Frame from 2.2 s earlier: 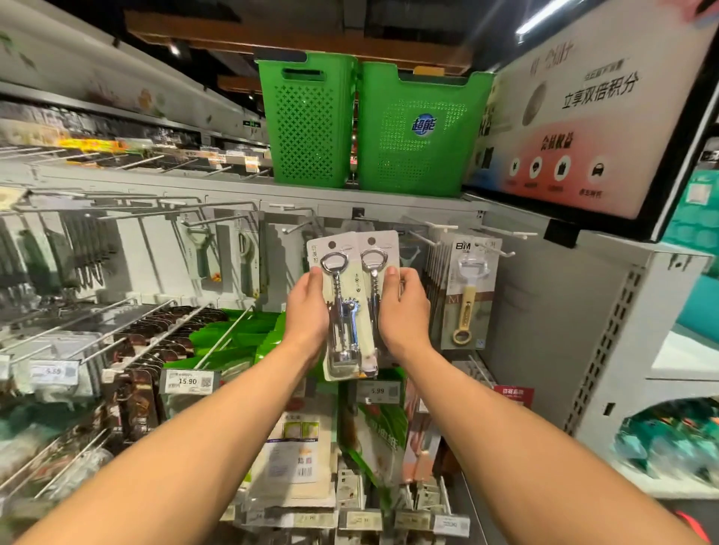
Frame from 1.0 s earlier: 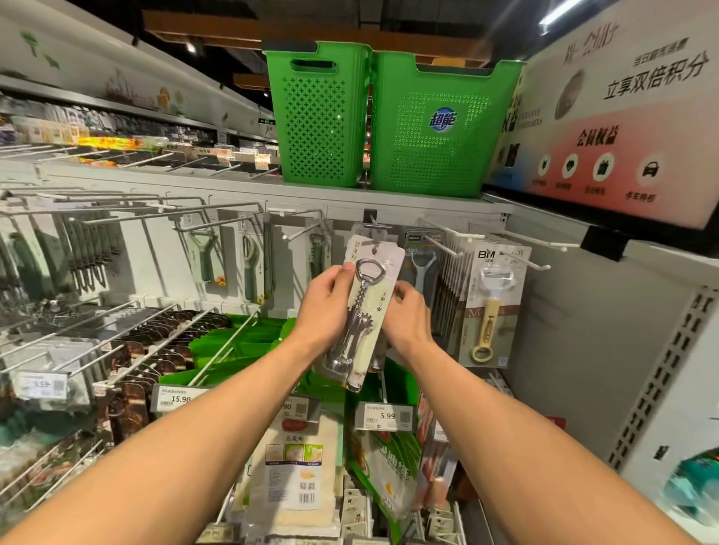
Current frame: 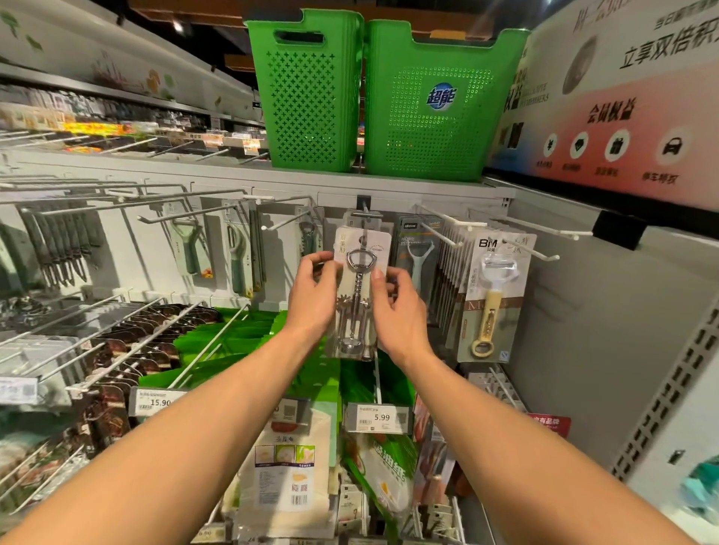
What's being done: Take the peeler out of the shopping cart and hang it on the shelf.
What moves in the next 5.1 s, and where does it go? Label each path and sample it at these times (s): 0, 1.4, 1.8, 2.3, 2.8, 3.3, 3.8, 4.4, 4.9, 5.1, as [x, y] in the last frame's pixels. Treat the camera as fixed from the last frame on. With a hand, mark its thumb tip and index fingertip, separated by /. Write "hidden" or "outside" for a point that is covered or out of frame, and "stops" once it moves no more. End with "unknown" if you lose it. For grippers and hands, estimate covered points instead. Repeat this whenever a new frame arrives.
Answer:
packaged metal wing corkscrew: [358, 292] [361, 264] [358, 276] stops
left hand: [336, 260]/[334, 252] [347, 258]/[340, 250] [431, 313]/[427, 312] [600, 483]/[606, 488] outside outside outside outside outside outside
right hand: [377, 269]/[378, 271] [390, 262]/[387, 268] [474, 321]/[465, 329] [659, 535]/[642, 538] outside outside outside outside outside outside

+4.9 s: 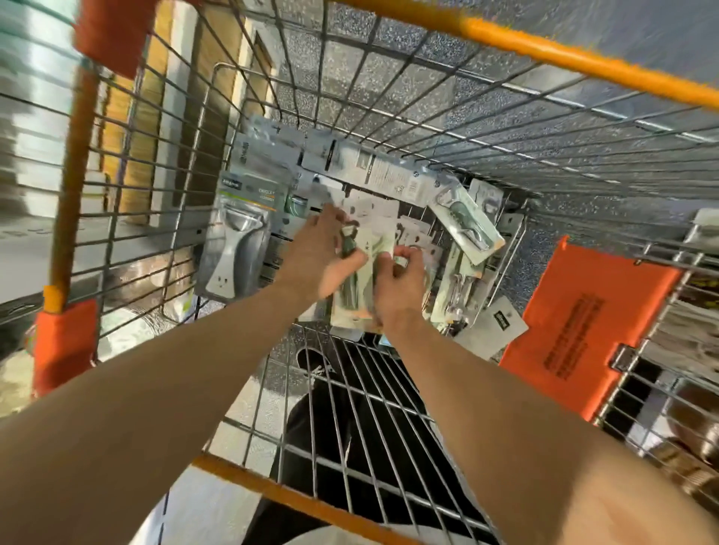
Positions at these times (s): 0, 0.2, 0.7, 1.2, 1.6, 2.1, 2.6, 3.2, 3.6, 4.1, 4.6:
packaged green Y-shaped peeler: [371, 281] [371, 284] [403, 280] [384, 266] [384, 275] [376, 305] outside hidden hidden hidden hidden
packaged green bottle opener: [349, 272] [359, 266] [405, 235] [387, 236] [376, 246] [355, 276] outside hidden hidden hidden hidden
packaged green bottle opener: [466, 222] [466, 222] [466, 222] [442, 225] [454, 254] [435, 279] outside hidden hidden hidden hidden
left hand: [360, 256]/[345, 222] [372, 241]/[357, 220] [384, 199]/[375, 214] [376, 205]/[374, 213] [362, 218]/[378, 241] [360, 190]/[359, 228] unknown
right hand: [387, 256]/[392, 252] [383, 228]/[391, 240] [443, 219]/[425, 234] [445, 252]/[464, 227] [436, 257]/[472, 246] [451, 243]/[465, 245] outside/[256, 479] unknown

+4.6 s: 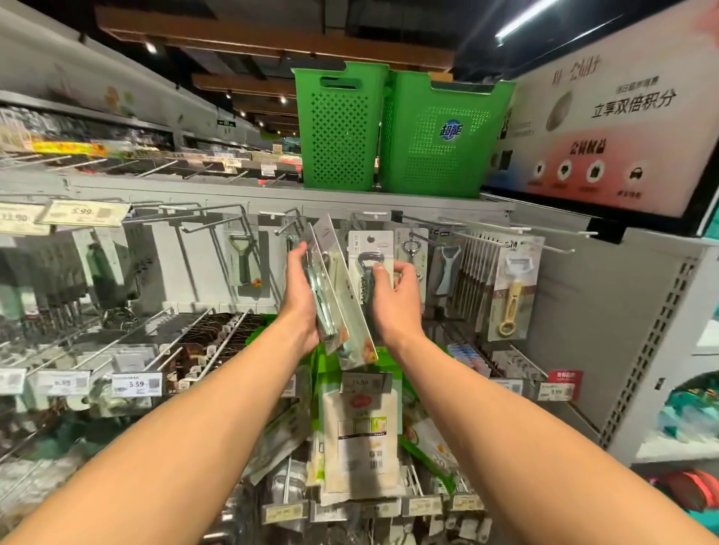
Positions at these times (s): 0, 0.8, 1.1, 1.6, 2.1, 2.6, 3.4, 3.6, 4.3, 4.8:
packaged green Y-shaped peeler: [346, 298] [347, 286] [349, 281] [345, 303] [317, 311] [325, 307] [335, 298] [338, 296] [337, 291] [336, 277]
packaged green bottle opener: [321, 290] [326, 282] [328, 282] [328, 295] [346, 280] [369, 286] [369, 277] [365, 277] [363, 274] [353, 263]
packaged green bottle opener: [370, 281] [366, 272] [366, 267] [374, 259] stops
left hand: [310, 240]/[354, 273] [316, 236]/[350, 261] [327, 231]/[342, 257] [327, 244]/[323, 272] [283, 265]/[300, 283] [316, 257]/[341, 269] [322, 247]/[343, 263] [327, 244]/[346, 262] [329, 245]/[345, 265] [332, 233]/[345, 250]
right hand: [378, 263]/[382, 264] [371, 257]/[375, 259] [367, 256]/[375, 258] [339, 269]/[346, 282] [365, 267]/[362, 277] [391, 274]/[384, 280] [386, 267]/[382, 276] [383, 265]/[379, 277] [374, 260]/[374, 264] [366, 250]/[368, 251]

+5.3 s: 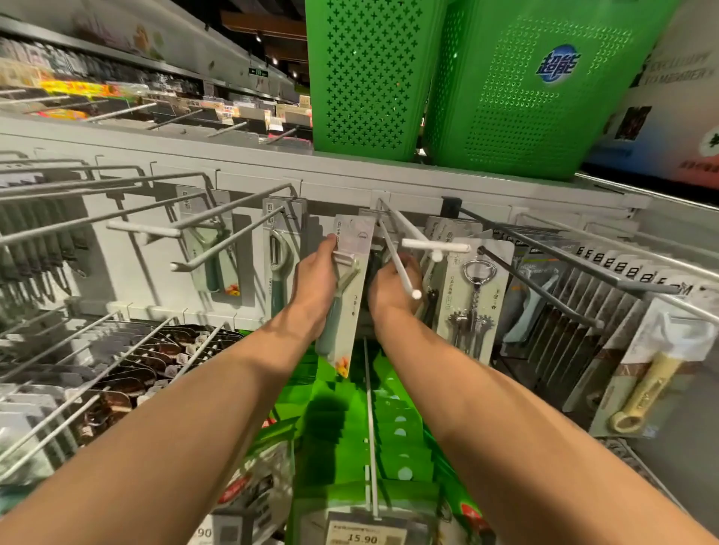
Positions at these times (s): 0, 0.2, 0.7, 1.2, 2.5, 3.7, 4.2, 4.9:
packaged green Y-shaped peeler: [344, 294] [338, 309] [263, 433] outside [110, 289] [127, 279] hidden hidden
packaged green bottle opener: [384, 256] [386, 255] [373, 264] [359, 274] [359, 274] [359, 274] [359, 274] hidden
left hand: [333, 240]/[356, 256] [322, 236]/[339, 262] [254, 290]/[297, 309] [37, 320]/[92, 346] [105, 252]/[113, 238] [235, 321]/[247, 319] outside outside
right hand: [392, 260]/[393, 252] [396, 262]/[385, 262] [318, 342]/[334, 340] [151, 388]/[144, 405] [153, 277]/[167, 236] [274, 346]/[279, 338] outside unknown

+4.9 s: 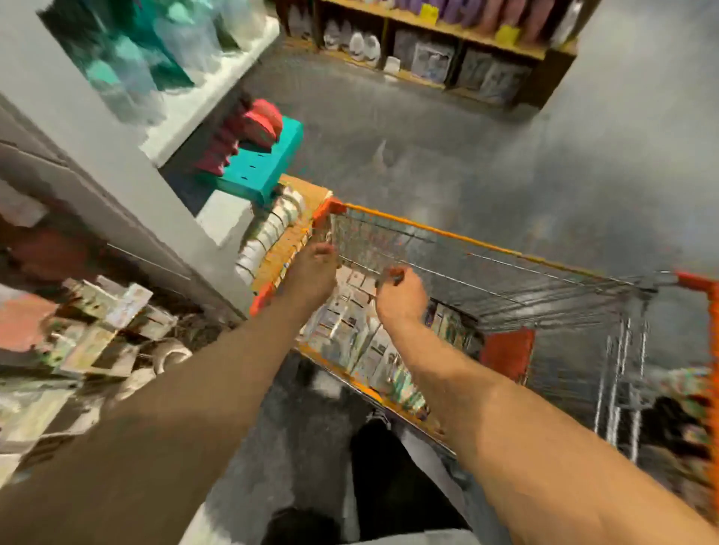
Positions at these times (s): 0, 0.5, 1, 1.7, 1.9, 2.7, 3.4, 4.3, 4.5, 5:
packaged green straight peeler: hidden [450, 326] [450, 326] [444, 334] [442, 327] [418, 317] [420, 315] [418, 304] [416, 306] [410, 309]
packaged blue-green bottle opener: hidden hidden hidden [446, 305] [446, 305] [442, 310] [443, 325] [423, 315] [419, 319] [415, 317]
left hand: [337, 252]/[338, 258] [390, 315]/[386, 319] [405, 348]/[406, 351] [425, 343]/[424, 343] [433, 338]/[431, 339] [415, 313]/[407, 316] [414, 316]/[410, 320] [415, 315]/[408, 320] [410, 318]/[403, 324] [414, 304]/[395, 318]
right hand: [395, 269]/[390, 271] [424, 339]/[421, 343] [439, 363]/[449, 365] [430, 353]/[448, 358] [423, 353]/[442, 351] [432, 323]/[439, 340] [431, 342]/[446, 356] [434, 353]/[447, 352] [419, 355]/[442, 353] [421, 361]/[441, 358]

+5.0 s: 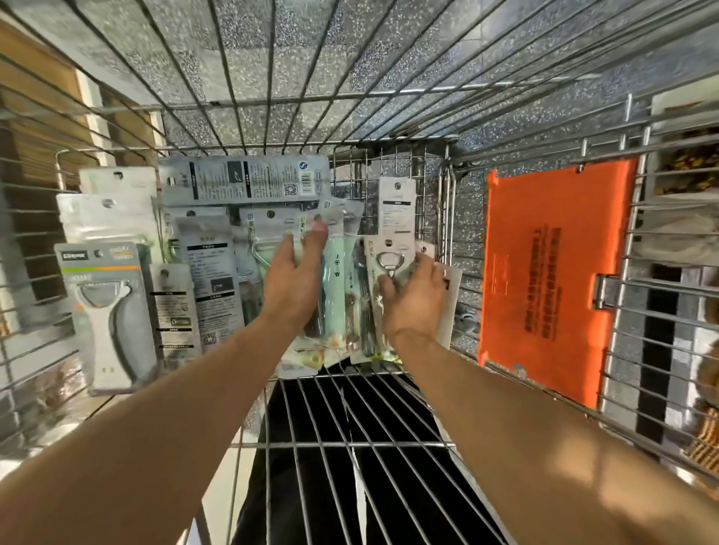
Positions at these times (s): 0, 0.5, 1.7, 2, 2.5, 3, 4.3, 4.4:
packaged green straight peeler: [311, 242] [277, 288] hidden hidden hidden hidden hidden hidden
packaged blue-green bottle opener: [330, 281] [281, 331] hidden hidden hidden hidden hidden hidden
packaged metal wing corkscrew: [391, 290] [377, 285] hidden hidden hidden hidden hidden hidden
left hand: [318, 210]/[301, 229] [275, 221]/[262, 245] unknown
right hand: [383, 280]/[415, 256] [383, 259]/[390, 266] unknown

